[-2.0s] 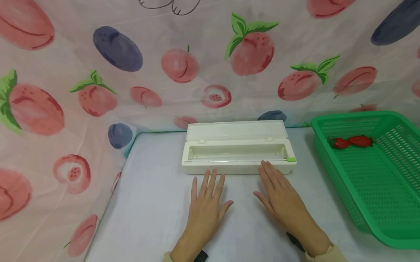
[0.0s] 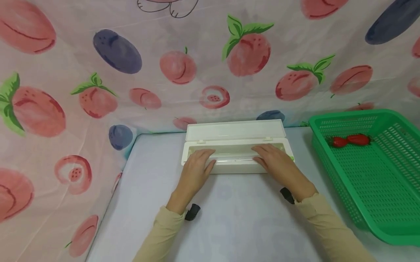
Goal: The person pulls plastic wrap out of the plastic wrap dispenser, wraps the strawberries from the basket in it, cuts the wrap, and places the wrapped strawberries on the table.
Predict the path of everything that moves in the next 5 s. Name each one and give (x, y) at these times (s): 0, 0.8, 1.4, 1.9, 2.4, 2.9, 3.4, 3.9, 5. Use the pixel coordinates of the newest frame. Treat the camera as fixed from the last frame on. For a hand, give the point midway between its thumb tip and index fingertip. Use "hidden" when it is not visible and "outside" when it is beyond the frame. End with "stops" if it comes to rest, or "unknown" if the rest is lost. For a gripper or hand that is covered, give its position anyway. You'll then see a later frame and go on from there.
left hand: (216, 156) (216, 160) (218, 158) (226, 154) (232, 152) (228, 150) (218, 152) (209, 153) (203, 155)
right hand: (254, 153) (254, 160) (254, 154) (252, 149) (252, 148) (251, 148) (252, 148) (255, 150) (269, 148)

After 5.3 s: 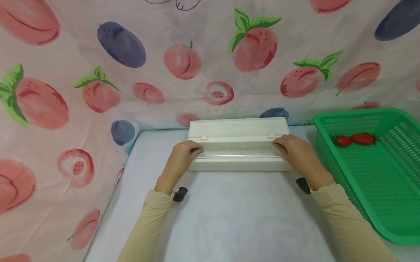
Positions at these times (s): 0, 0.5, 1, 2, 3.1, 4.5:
clear plastic wrap: (238, 150) (238, 148) (238, 145) (238, 142) (238, 140) (240, 135)
left hand: (204, 150) (203, 145) (201, 140) (199, 138) (194, 136) (188, 127)
right hand: (275, 145) (276, 141) (277, 136) (280, 131) (286, 129) (290, 118)

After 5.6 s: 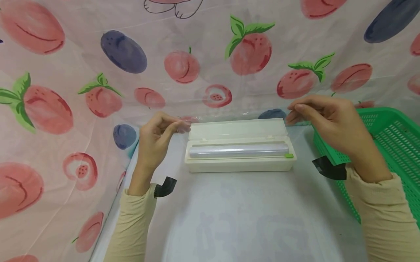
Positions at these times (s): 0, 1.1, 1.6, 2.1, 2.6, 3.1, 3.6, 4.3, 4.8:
clear plastic wrap: (239, 133) (239, 139) (238, 153) (239, 167) (239, 182) (239, 190) (238, 193) (238, 197) (238, 200)
left hand: (182, 123) (177, 135) (178, 150) (184, 168) (193, 185) (196, 198) (202, 206) (200, 224) (202, 226)
right hand: (293, 111) (295, 128) (293, 145) (289, 163) (286, 188) (280, 201) (274, 211) (277, 227) (277, 224)

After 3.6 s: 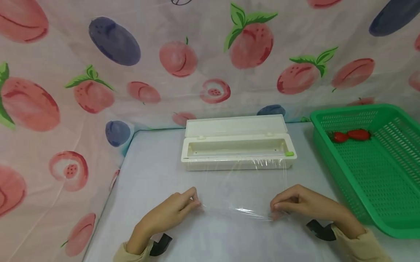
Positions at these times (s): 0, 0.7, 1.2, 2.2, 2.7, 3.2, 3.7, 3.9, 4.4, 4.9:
left hand: (201, 206) (198, 224) (201, 226) (207, 215) (207, 221) (206, 220) (207, 216) stops
right hand: (275, 210) (278, 225) (278, 223) (272, 219) (275, 224) (274, 219) (273, 217) (273, 216) (279, 205) (296, 182)

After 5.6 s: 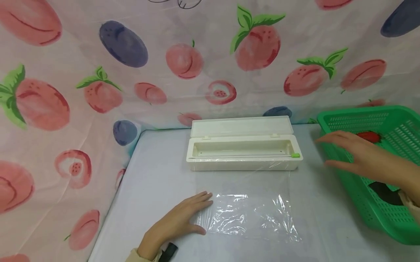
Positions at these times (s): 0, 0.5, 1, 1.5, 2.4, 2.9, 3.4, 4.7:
plump red strawberry: (348, 141) (348, 141) (348, 141) (350, 141) (350, 142) (350, 142) hidden (348, 130)
right hand: (322, 154) (333, 144) (340, 139) (346, 140) (349, 143) (351, 144) unknown

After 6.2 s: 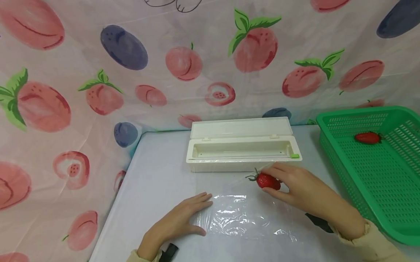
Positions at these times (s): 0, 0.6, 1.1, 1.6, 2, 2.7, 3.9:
plump red strawberry: (268, 182) (247, 210) (243, 217) stops
right hand: (262, 183) (244, 212) (238, 218) (237, 218) (238, 219) (260, 223) (280, 236)

